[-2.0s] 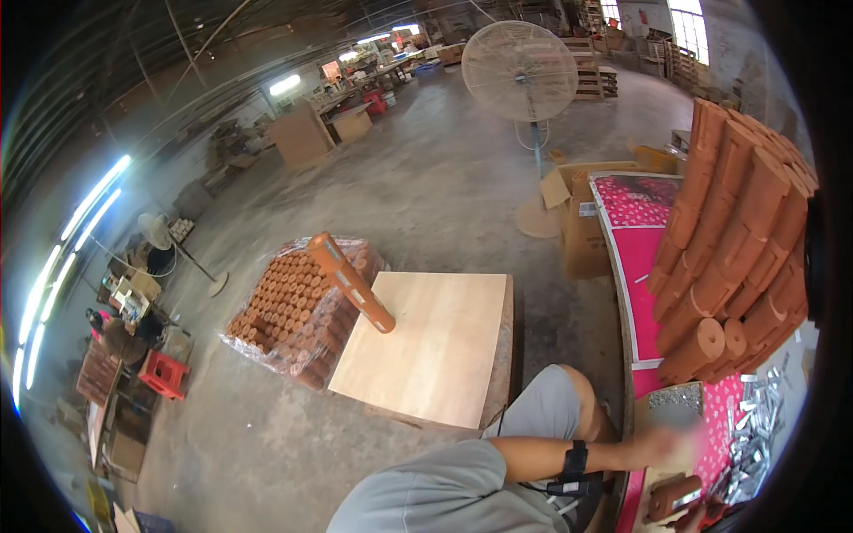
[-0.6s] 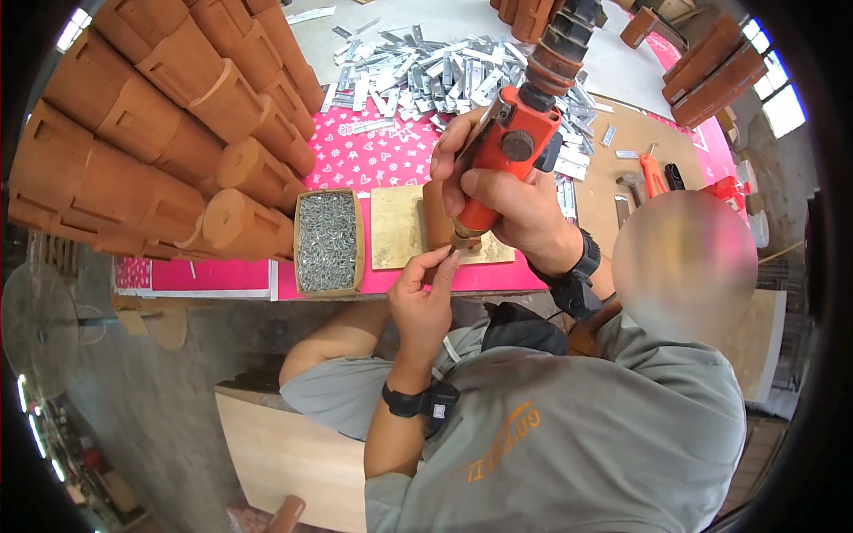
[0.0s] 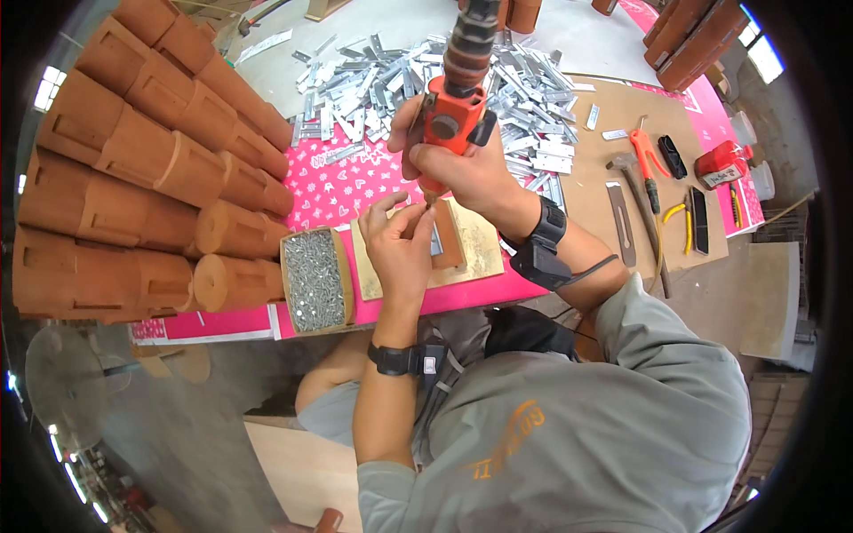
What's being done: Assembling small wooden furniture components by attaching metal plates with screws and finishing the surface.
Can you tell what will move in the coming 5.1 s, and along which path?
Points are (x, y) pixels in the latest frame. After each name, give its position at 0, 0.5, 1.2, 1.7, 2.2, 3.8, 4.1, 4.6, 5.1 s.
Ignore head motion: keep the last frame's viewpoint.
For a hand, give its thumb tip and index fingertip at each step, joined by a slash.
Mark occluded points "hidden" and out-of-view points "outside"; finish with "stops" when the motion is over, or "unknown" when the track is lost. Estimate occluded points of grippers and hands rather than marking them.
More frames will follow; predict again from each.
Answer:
orange pneumatic screwdriver: (449, 127) (448, 134) (447, 153) (490, 150) (485, 176) (500, 155) stops
brown grooved wooden cylinder: (444, 236) (444, 236) (432, 230) (435, 227) (416, 218) (292, 404) (297, 398) (329, 373) (351, 390)
silver metal plate: (436, 241) (436, 241) (428, 229) (427, 226) (434, 210) hidden hidden hidden hidden
left hand: (431, 216)/(423, 209) (430, 221)/(423, 213) (463, 237)/(405, 197) (464, 239)/(403, 192) (422, 236)/(380, 201) (325, 386)/(259, 403) (335, 379)/(269, 398) (286, 394)/(307, 346) (323, 399)/(341, 342)
right hand: (415, 154)/(397, 129) (420, 164)/(401, 139) (410, 185)/(405, 169) (455, 181)/(441, 159) (462, 199)/(454, 173) (478, 166)/(473, 145) (478, 165)/(472, 145) (474, 170)/(468, 151) unknown

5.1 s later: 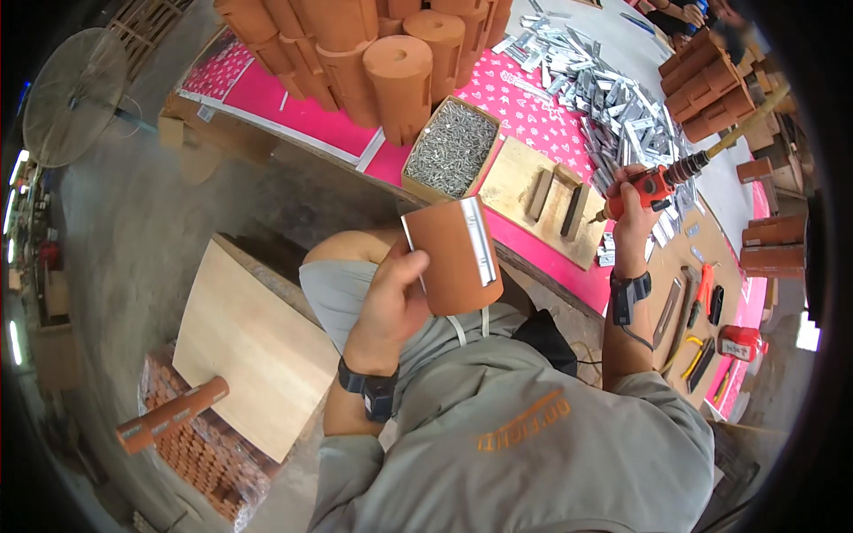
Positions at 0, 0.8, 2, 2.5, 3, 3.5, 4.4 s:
orange pneumatic screwdriver: (644, 189) (643, 189) (619, 202) (614, 202) (634, 183) (657, 175) (610, 178)
brown grooved wooden cylinder: (453, 256) (458, 241) (500, 178) (505, 198) (512, 199) (543, 204) hidden
silver metal plate: hidden hidden (531, 190) (526, 187) (504, 183) (549, 203) hidden
left hand: (415, 244)/(455, 212) (490, 279)/(439, 194) (549, 191)/(493, 129) (518, 150)/(487, 132) (501, 169)/(508, 161) (551, 212)/(527, 158) (627, 222)/(602, 215)

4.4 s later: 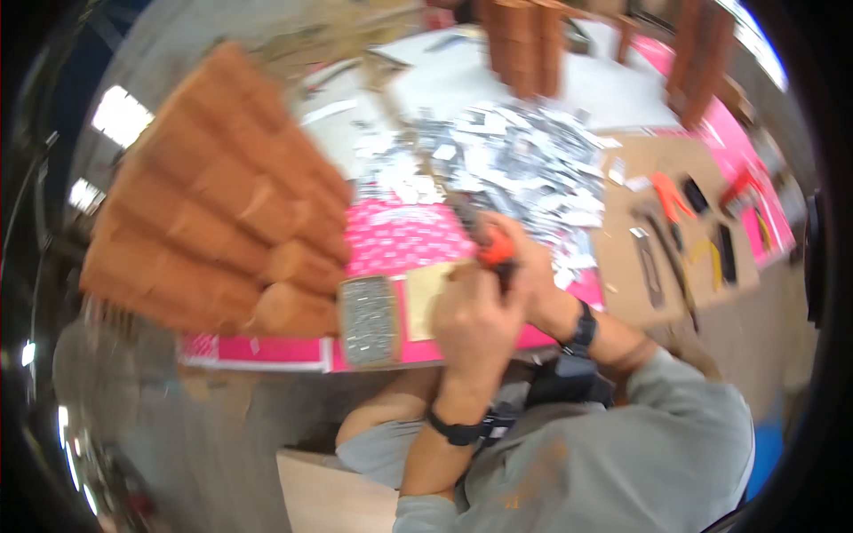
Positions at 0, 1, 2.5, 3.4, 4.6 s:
orange pneumatic screwdriver: (492, 244) (541, 220) (497, 194) (488, 195) (487, 224)
brown grooved wooden cylinder: hidden (465, 293) (485, 290) stops
left hand: (523, 274)/(495, 289) (505, 313)/(451, 264) (508, 321)/(458, 262) stops
right hand: (486, 265)/(491, 217) (517, 241)/(513, 224) (456, 214)/(457, 200) (440, 218)/(446, 209) (445, 257)/(452, 245)

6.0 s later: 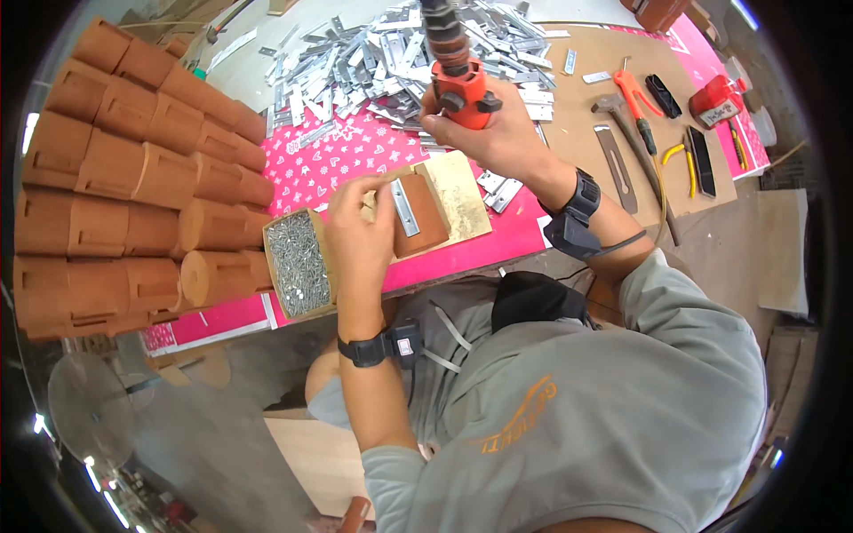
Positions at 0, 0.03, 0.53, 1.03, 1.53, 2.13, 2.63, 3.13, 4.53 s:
orange pneumatic screwdriver: (460, 93) (459, 93) (431, 101) (385, 109) (330, 156) stops
brown grooved wooden cylinder: (413, 213) (413, 213) (412, 215) (414, 214) (429, 235) (447, 237) (451, 235) (436, 225) (417, 231)
silver metal plate: (404, 208) (404, 208) (401, 207) (407, 209) (457, 234) (474, 248) (480, 249) (523, 195) hidden
flat slotted steel scraper blade: (614, 168) (614, 168) (614, 168) (614, 168) (614, 168) (614, 168) (614, 168) (614, 168) (576, 165)
left hand: (399, 198)/(391, 190) (388, 197)/(380, 190) (398, 197)/(380, 176) (418, 198)/(401, 183) (466, 245)/(397, 213) (482, 256)/(413, 212) (487, 255)/(418, 209) (474, 244)/(395, 200) (453, 263)/(386, 197)
right hand: (425, 121)/(427, 103) (424, 122)/(426, 103) (405, 134)/(402, 107) (425, 162)/(426, 113) (457, 251)/(436, 224) (482, 265)/(470, 241) (484, 263)/(487, 246) (536, 185)/(544, 168) (586, 167)/(574, 149)

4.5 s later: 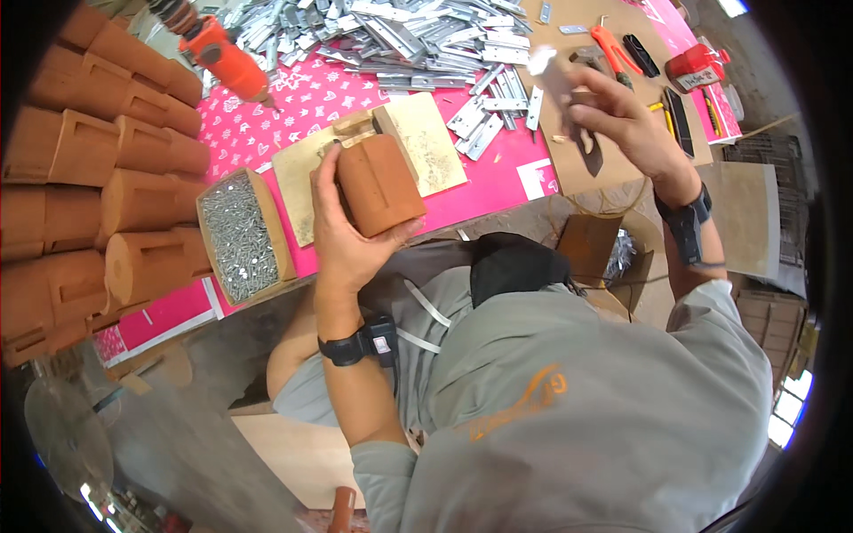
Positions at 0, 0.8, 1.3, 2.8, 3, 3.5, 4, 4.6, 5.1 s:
brown grooved wooden cylinder: (378, 185) (371, 180) (331, 227) (386, 184) (385, 182) (388, 179) (389, 180) (393, 186) (392, 192)
flat slotted steel scraper blade: (566, 107) (424, 125) (475, 142) (445, 173) (435, 158) (410, 172) (391, 166) (421, 147) (421, 155)
left hand: (423, 221)/(341, 147) (395, 216)/(333, 148) (369, 303)/(266, 166) (427, 219)/(344, 144) (428, 219)/(345, 143) (430, 211)/(342, 137) (433, 212)/(345, 138) (437, 218)/(343, 139) (438, 228)/(345, 142)
right hand: (574, 112)/(558, 93) (468, 145)/(424, 109) (510, 147)/(442, 83) (490, 176)/(435, 144) (478, 161)/(429, 136) (461, 161)/(415, 152) (442, 156)/(403, 149) (474, 165)/(424, 146) (479, 178)/(419, 155)

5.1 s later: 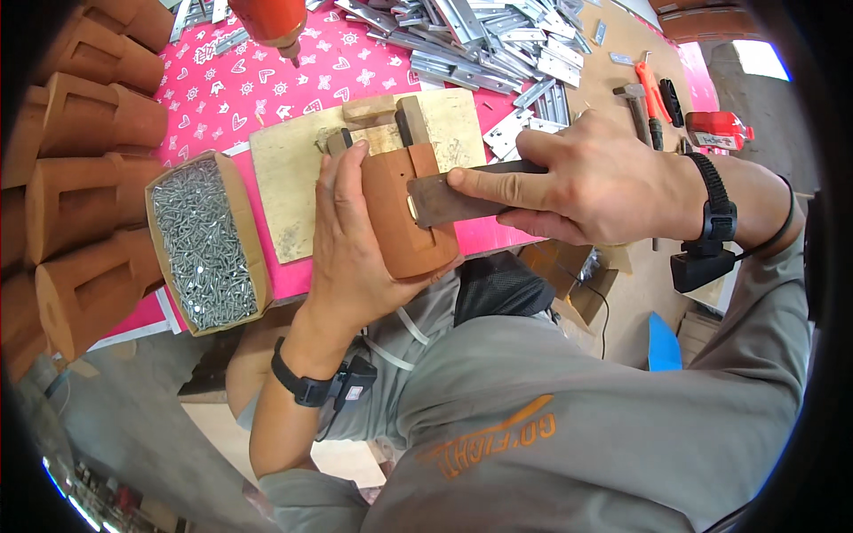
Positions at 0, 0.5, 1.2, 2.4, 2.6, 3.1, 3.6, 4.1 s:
brown grooved wooden cylinder: (409, 212) (404, 211) (393, 193) (409, 204) (409, 208) (415, 213) (408, 214) (398, 198)
flat slotted steel scraper blade: (473, 191) (461, 195) (456, 241) (466, 186) (477, 179) (472, 182) (455, 184) (452, 193)
left hand: (449, 256)/(362, 139) (444, 253)/(357, 137) (436, 241)/(342, 137) (447, 253)/(362, 134) (451, 255)/(363, 136) (454, 270)/(374, 145) (446, 268)/(363, 144) (432, 249)/(355, 136)
right hand: (522, 223)/(462, 181) (506, 227)/(452, 182) (510, 232)/(457, 231) (521, 201)/(465, 168) (526, 206)/(465, 167) (521, 218)/(470, 171) (499, 215)/(442, 172) (501, 201)/(447, 196)

